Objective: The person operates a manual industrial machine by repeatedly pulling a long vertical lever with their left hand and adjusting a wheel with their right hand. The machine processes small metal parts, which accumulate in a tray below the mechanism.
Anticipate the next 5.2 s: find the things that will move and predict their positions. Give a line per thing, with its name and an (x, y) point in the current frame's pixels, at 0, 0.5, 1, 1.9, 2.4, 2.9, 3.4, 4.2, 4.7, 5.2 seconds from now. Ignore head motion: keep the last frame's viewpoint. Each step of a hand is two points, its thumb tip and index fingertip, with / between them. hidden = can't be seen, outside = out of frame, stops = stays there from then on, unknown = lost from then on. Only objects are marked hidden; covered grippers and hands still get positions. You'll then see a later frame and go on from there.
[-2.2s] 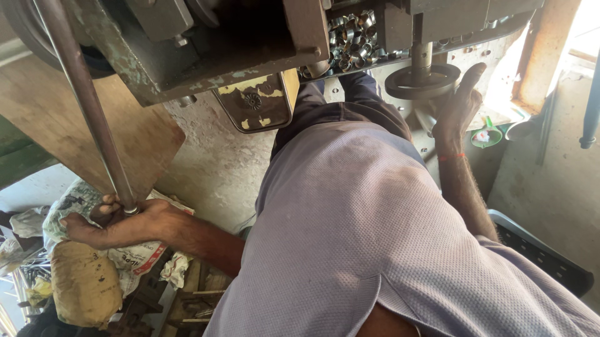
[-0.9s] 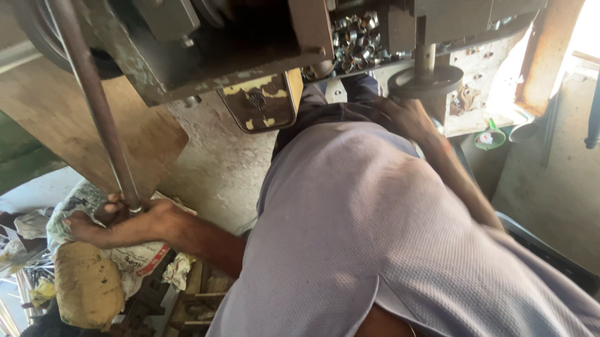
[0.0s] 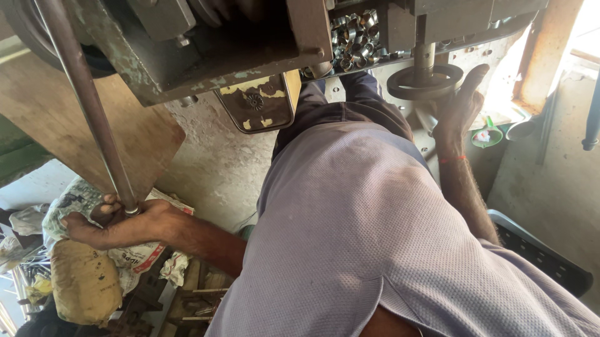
left hand: (70, 227)/(70, 215) (68, 225)/(72, 212) (69, 227)/(74, 210) (66, 229)/(65, 213) (65, 228)/(69, 215) (70, 226)/(73, 215) (79, 228)/(82, 212) (66, 227)/(67, 213) stops
right hand: (488, 69)/(449, 101) (388, 87)/(388, 98) (387, 89)/(389, 87) (436, 89)/(415, 100) (490, 70)/(448, 96) (400, 80)/(399, 85) (403, 84)/(411, 57) (446, 80)/(423, 96) (491, 66)/(455, 99) (422, 99)/(434, 90)

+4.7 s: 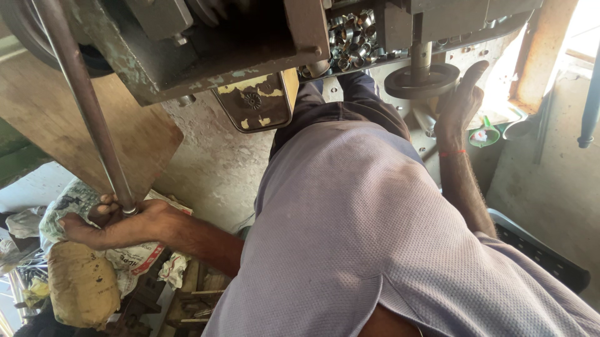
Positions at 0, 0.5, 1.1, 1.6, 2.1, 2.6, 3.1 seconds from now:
right hand: (488, 64)/(452, 98) (420, 98)/(431, 89) (383, 90)/(386, 84) (380, 106)/(395, 105) (485, 68)/(447, 99) (383, 90)/(387, 88) (413, 90)/(409, 92)

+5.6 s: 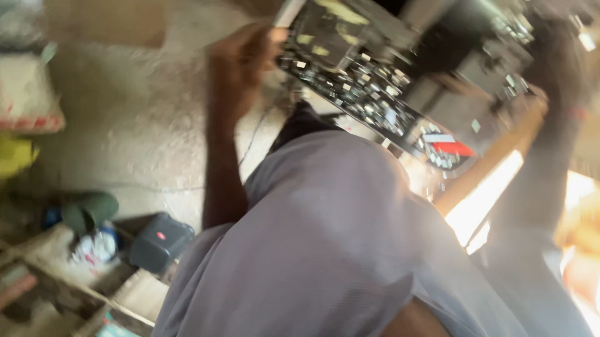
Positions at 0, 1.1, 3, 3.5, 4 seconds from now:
long steel lever: (289, 13) (413, 1) (115, 62) (119, 74) (118, 77)
left hand: (268, 34)/(270, 18) (383, 31)/(386, 14) (146, 129)/(142, 111) (157, 149)/(155, 132) (162, 151)/(160, 135)
right hand: (540, 61)/(574, 26) (565, 82)/(592, 55) unknown

